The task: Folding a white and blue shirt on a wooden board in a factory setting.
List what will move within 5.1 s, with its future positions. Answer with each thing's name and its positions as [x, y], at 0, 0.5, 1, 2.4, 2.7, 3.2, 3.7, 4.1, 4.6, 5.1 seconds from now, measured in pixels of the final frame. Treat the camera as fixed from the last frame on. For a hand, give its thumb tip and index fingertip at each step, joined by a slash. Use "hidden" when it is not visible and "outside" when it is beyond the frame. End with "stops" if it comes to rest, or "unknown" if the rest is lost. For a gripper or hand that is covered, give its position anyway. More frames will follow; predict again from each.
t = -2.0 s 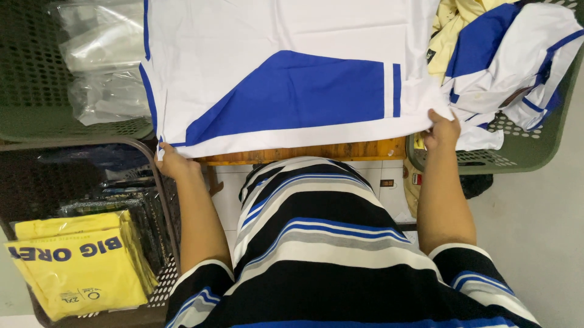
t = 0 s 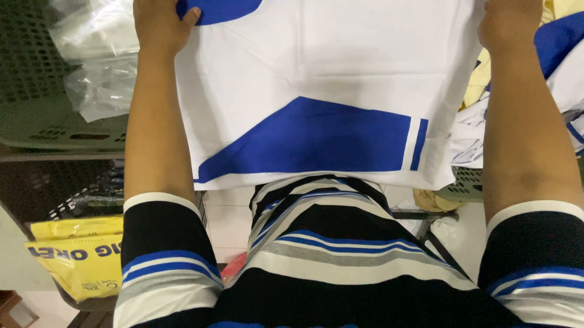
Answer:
white and blue long-sleeved shirt: [315, 91] [314, 95] [303, 115] [299, 135] [298, 146] [303, 132] [290, 165] [290, 158] [290, 151] [290, 157]
left hand: [197, 11]/outside outside [144, 51]/[142, 42] [203, 163]/[192, 158] [213, 138]/[175, 130] [196, 62]/[151, 51] [244, 155]/[243, 139] [277, 213]/[282, 209] [145, 121]/[144, 88] [154, 99]/[159, 91]

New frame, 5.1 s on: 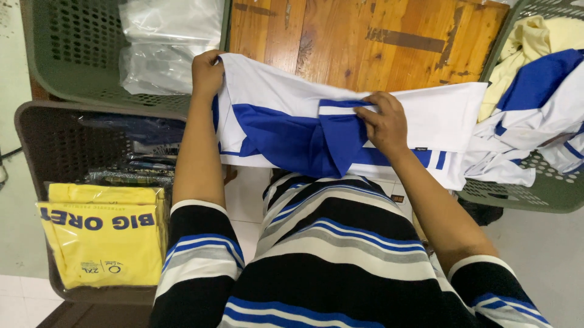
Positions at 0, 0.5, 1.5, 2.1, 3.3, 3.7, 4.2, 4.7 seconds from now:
white and blue long-sleeved shirt: [345, 126] [344, 122] [348, 121] [349, 123] [350, 119] [351, 107] [365, 111] [336, 107]
left hand: [222, 63]/[229, 56] [216, 69]/[220, 55] [219, 59]/[222, 51] [206, 70]/[216, 68] [329, 112]/[318, 84] [340, 104]/[338, 80] [343, 108]/[339, 83] [420, 115]/[403, 113]
right hand: [364, 112]/[355, 107] [444, 147]/[445, 136] [448, 166]/[444, 168] [472, 159]/[467, 148] [485, 131]/[486, 138] [495, 124]/[471, 134] [486, 138]/[487, 138] [397, 149]/[401, 132]

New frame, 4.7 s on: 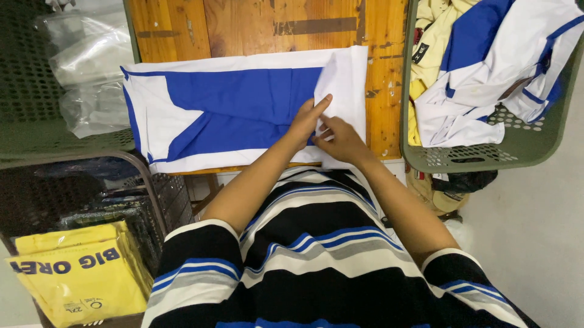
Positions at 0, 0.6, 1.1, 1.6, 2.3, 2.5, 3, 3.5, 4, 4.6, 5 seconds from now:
white and blue long-sleeved shirt: [248, 111] [249, 111] [248, 108] [249, 109] [248, 112] [247, 109] [248, 110] [250, 111] [250, 113] [265, 106] [297, 105]
left hand: [333, 100]/[326, 100] [312, 107]/[299, 91] [305, 105]/[293, 82] [319, 120]/[310, 93] [305, 89]/[293, 92] [305, 90]/[297, 96] [307, 99]/[294, 97] [300, 100]/[293, 106] [322, 112]/[319, 84] [342, 105]/[337, 76] [370, 90]/[369, 75]
right hand: [316, 139]/[321, 121] [336, 129]/[346, 105] [331, 128]/[337, 106] [329, 110]/[336, 86] [328, 106]/[335, 81] [328, 107]/[335, 81] [328, 108]/[334, 82] [329, 110]/[334, 84] [335, 116]/[344, 91] [370, 104]/[375, 104] [352, 112]/[363, 105]

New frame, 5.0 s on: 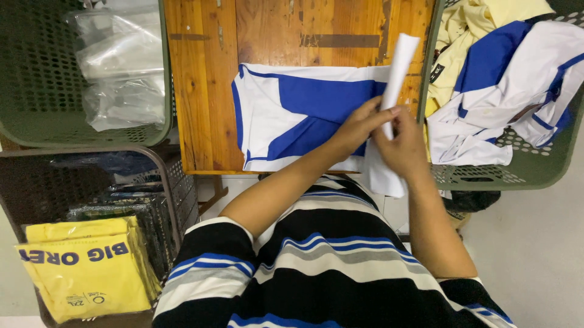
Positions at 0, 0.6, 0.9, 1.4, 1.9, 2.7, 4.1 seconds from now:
white and blue long-sleeved shirt: [321, 117] [288, 115] [278, 117] [275, 115] [262, 120] [309, 112] [313, 117]
left hand: [395, 107]/[391, 94] [258, 114]/[257, 102] [237, 117]/[236, 104] [240, 116]/[234, 120] [219, 126]/[217, 127] [297, 123]/[302, 117] [301, 134]/[312, 110]
right hand: [375, 127]/[386, 122] [314, 127]/[329, 101] [303, 134]/[311, 108] [299, 137]/[308, 108] [289, 144]/[290, 115] [305, 131]/[319, 105] [377, 116]/[388, 95]

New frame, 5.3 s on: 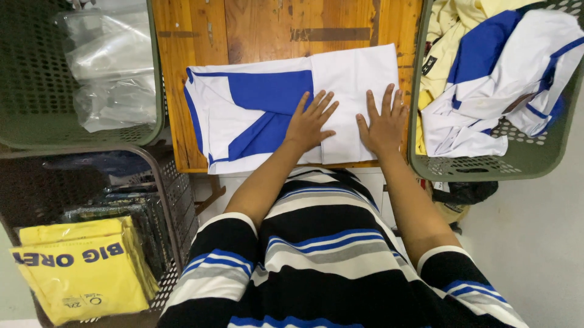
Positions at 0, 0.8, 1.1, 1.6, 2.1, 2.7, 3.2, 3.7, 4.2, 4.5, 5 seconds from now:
white and blue long-sleeved shirt: [297, 109] [299, 109] [300, 110] [300, 108] [308, 109] [315, 106] [302, 112] [295, 116] [296, 117] [295, 116] [295, 108]
left hand: [335, 128]/[340, 99] [330, 136]/[330, 109] [330, 138]/[330, 111] [327, 140]/[328, 110] [335, 141]/[339, 113] [343, 111]/[334, 94] [263, 123]/[262, 107] [265, 127]/[250, 112] [280, 114]/[254, 94] [278, 114]/[251, 92] [262, 94]/[241, 70]
right hand: [358, 114]/[369, 92] [383, 110]/[402, 96] [374, 91]/[389, 68] [382, 73]/[395, 49] [386, 127]/[390, 114] [321, 145]/[326, 109] [311, 124]/[316, 100] [314, 124]/[318, 101] [314, 104]/[326, 76] [315, 98]/[328, 69] [329, 92]/[337, 62]

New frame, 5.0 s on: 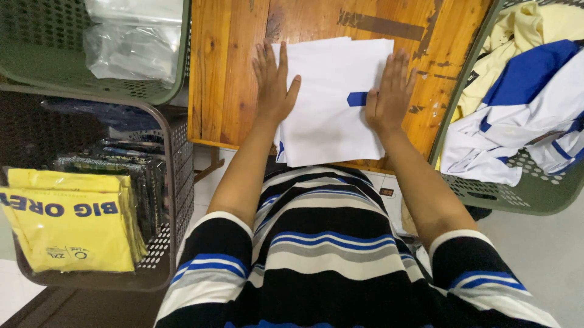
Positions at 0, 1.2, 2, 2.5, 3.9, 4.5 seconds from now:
white and blue long-sleeved shirt: [328, 102] [338, 100] [317, 102] [319, 98] [321, 92] [323, 95]
left hand: [295, 79]/[280, 48] [301, 128]/[279, 108] [335, 62]/[338, 44] [336, 54]/[333, 52] [336, 43]/[338, 37] [331, 43]/[323, 37]
right hand: [369, 93]/[385, 62] [330, 167]/[325, 141] [346, 60]/[347, 52] [349, 51]/[351, 59] [359, 41]/[356, 37] [386, 54]/[390, 50]

